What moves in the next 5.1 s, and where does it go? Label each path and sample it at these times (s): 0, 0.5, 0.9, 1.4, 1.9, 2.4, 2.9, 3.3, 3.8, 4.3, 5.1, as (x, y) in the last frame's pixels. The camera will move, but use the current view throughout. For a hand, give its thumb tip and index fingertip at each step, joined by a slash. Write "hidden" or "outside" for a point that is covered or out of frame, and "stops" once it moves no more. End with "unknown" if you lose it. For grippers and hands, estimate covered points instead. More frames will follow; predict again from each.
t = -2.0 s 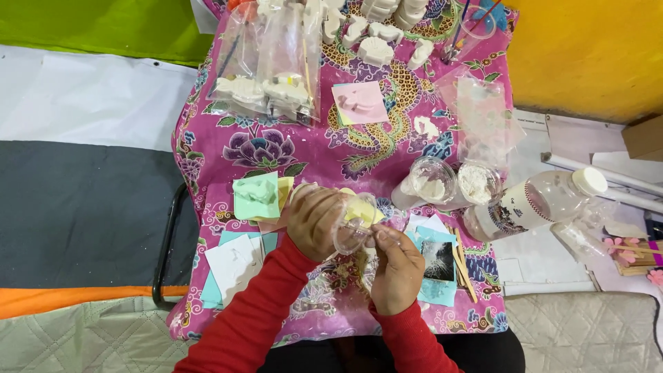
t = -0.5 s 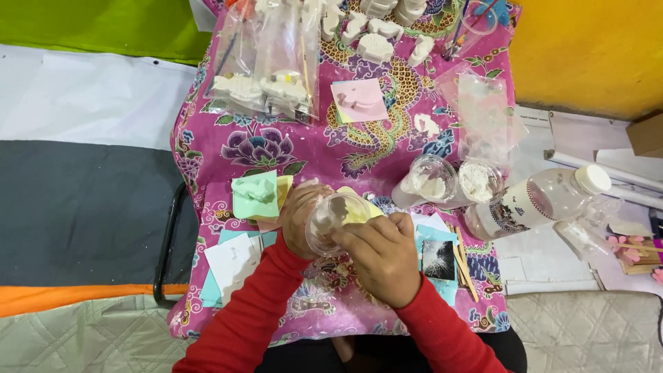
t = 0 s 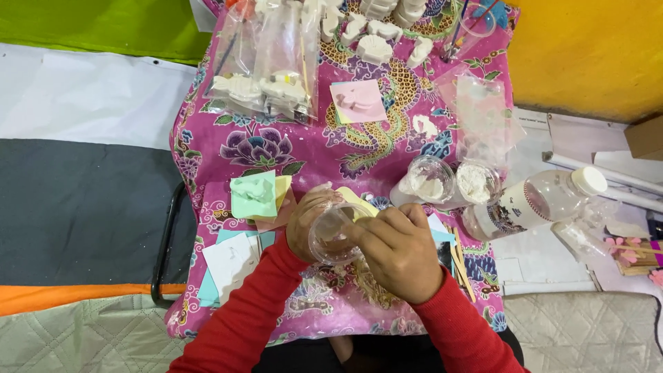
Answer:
clear plastic mixing cup: (334, 232) (343, 222) (336, 208) (321, 191) (297, 183) (298, 183) (300, 183) (302, 186) (310, 192) (330, 217) (323, 197)
clear plastic spoon: (338, 236) (354, 230) (360, 212) (380, 200) (384, 214) (371, 215) (355, 229) (364, 226) (387, 210) (339, 220) (369, 207)
left hand: (352, 231)/(331, 204) (355, 227)/(346, 199) (353, 223)/(327, 179) (346, 203)/(309, 163) (327, 191)/(276, 156) (325, 190)/(275, 156) (327, 189)/(277, 156) (328, 192)/(283, 158) (333, 203)/(295, 163) (347, 221)/(335, 194) (343, 202)/(310, 167)
right hand: (356, 229)/(344, 226) (370, 230)/(360, 226) (397, 220)/(392, 217) (425, 215)/(427, 213) (423, 228)/(424, 228) (395, 223)/(387, 222) (375, 247)/(365, 244) (381, 241)/(373, 238) (425, 230)/(426, 227) (347, 224)/(341, 220) (414, 222)/(414, 216)

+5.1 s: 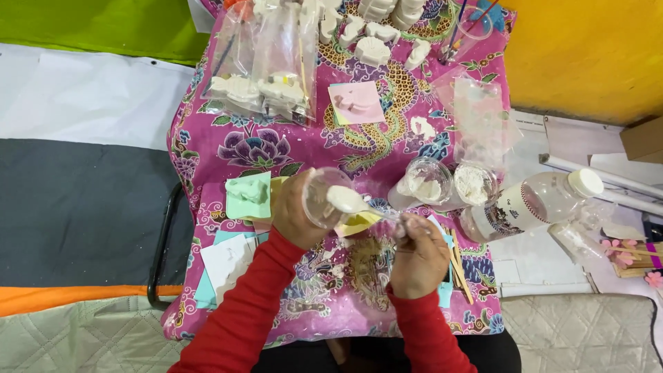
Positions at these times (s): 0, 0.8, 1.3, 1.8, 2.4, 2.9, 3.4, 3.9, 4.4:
clear plastic mixing cup: (324, 199) (296, 181) (295, 182) (306, 190) (330, 219) (339, 223) (333, 201) (296, 181) (297, 182)
clear plastic spoon: (370, 209) (371, 218) (363, 225) (382, 219) (337, 215) (351, 226) (365, 208) (387, 221) (369, 215)
left hand: (343, 204)/(311, 168) (318, 180)/(272, 158) (318, 180)/(272, 159) (334, 196)/(285, 164) (344, 238)/(326, 193) (351, 224)/(346, 202) (348, 210)/(324, 171) (321, 181)/(272, 158) (323, 184)/(275, 159)
right hand: (414, 224)/(415, 218) (395, 225)/(390, 224) (383, 239)/(376, 235) (417, 232)/(416, 233) (336, 234)/(323, 234) (361, 227)/(354, 227) (406, 218)/(405, 215) (428, 230)/(429, 229) (395, 220)/(391, 218)

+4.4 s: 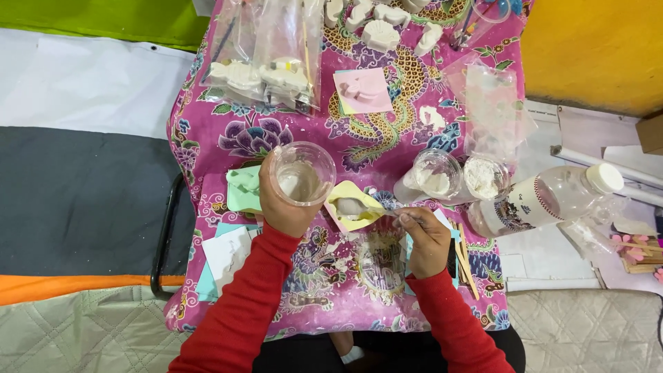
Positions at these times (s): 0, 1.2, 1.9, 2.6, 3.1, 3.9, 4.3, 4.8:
clear plastic mixing cup: (300, 176) (299, 174) (300, 174) (306, 180) (336, 220) (345, 226) (349, 223) (291, 174)
clear plastic spoon: (375, 210) (386, 215) (384, 219) (395, 211) (345, 217) (356, 236) (367, 229) (386, 215)
left hand: (327, 178)/(277, 152) (326, 176)/(275, 150) (328, 177)/(277, 151) (333, 185)/(284, 152) (360, 219)/(347, 183) (359, 232)/(353, 204) (358, 224)/(355, 197) (319, 183)/(262, 152)
right hand: (401, 216)/(398, 214) (411, 222)/(405, 222) (407, 226)/(401, 226) (432, 216)/(419, 214) (352, 229)/(343, 230) (365, 237)/(356, 235) (388, 226)/(382, 221) (429, 235)/(429, 227)

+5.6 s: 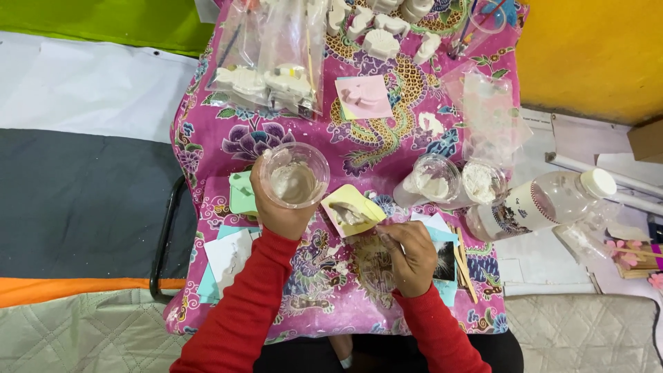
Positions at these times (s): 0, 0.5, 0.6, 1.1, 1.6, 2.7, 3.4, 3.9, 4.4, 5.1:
clear plastic mixing cup: (293, 177) (292, 177) (291, 177) (293, 177) (291, 177) (295, 179) (305, 188) (337, 218) (332, 221) (339, 227)
clear plastic spoon: (367, 222) (365, 220) (364, 221) (365, 218) (364, 218) (373, 228) (376, 228) (345, 221) (335, 226) (344, 230)
left hand: (323, 181)/(267, 157) (323, 183)/(265, 158) (325, 182)/(267, 157) (324, 183)/(265, 156) (323, 182)/(265, 156) (329, 186)/(271, 157) (333, 186)/(282, 161) (357, 223)/(338, 190) (353, 218)/(337, 196) (356, 222)/(343, 199)
right hand: (385, 231)/(378, 229) (383, 232)/(377, 229) (386, 232)/(378, 230) (383, 226)/(377, 224) (381, 227)/(372, 225) (395, 237)/(386, 234) (399, 236)/(391, 234) (363, 231)/(351, 225) (343, 240)/(333, 234) (351, 248)/(336, 240)

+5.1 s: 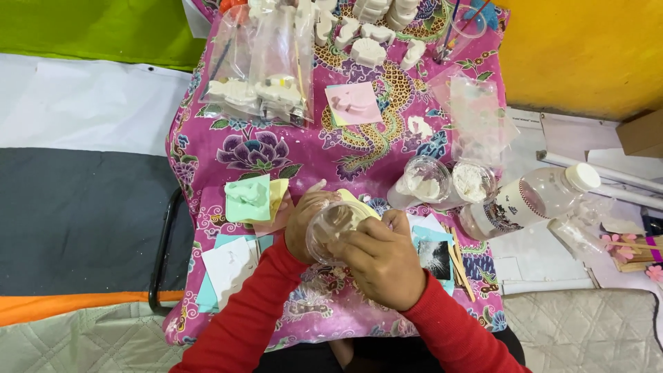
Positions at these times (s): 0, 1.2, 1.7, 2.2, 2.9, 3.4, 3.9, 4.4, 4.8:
clear plastic mixing cup: (334, 232) (343, 233) (339, 237) (340, 237) (349, 226) (310, 192) stops
clear plastic spoon: (337, 234) (345, 237) (340, 242) (343, 238) (366, 219) (396, 226) (385, 230) stops
left hand: (350, 227)/(337, 205) (351, 233)/(336, 212) (355, 233)/(334, 217) (358, 242)/(333, 217) (353, 231)/(354, 202) (331, 199)/(286, 170) stops
right hand: (344, 251)/(330, 244) (353, 249)/(345, 244) (346, 246)/(341, 239) (355, 242)/(347, 232) (389, 220)/(380, 215) (439, 239)/(440, 237) (412, 243)/(406, 242) stops

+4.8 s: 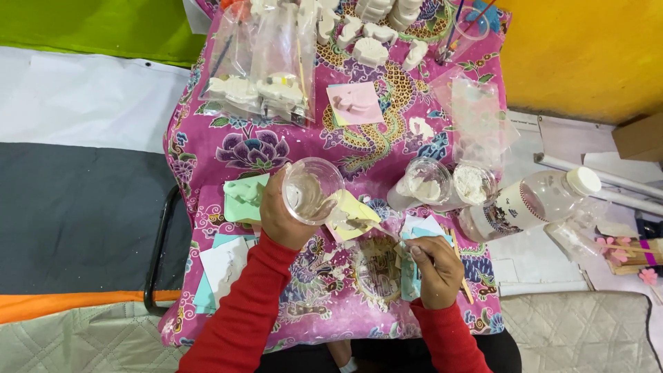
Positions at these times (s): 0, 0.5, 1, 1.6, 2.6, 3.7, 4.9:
clear plastic mixing cup: (311, 192) (311, 191) (310, 191) (312, 192) (312, 192) (325, 220) (340, 238)
clear plastic spoon: (381, 231) (383, 232) (382, 230) (383, 230) (381, 228) (395, 232) (343, 243)
left hand: (333, 198)/(287, 169) (332, 199)/(287, 168) (332, 199)/(285, 168) (335, 200)/(288, 168) (335, 202)/(289, 169) (348, 222)/(309, 194) (356, 239)/(336, 216)
right hand: (411, 249)/(407, 244) (405, 251)/(401, 245) (404, 247)/(401, 242) (404, 239)/(396, 238) (401, 236)/(394, 238) (419, 281)/(418, 277) (361, 261)/(342, 250)

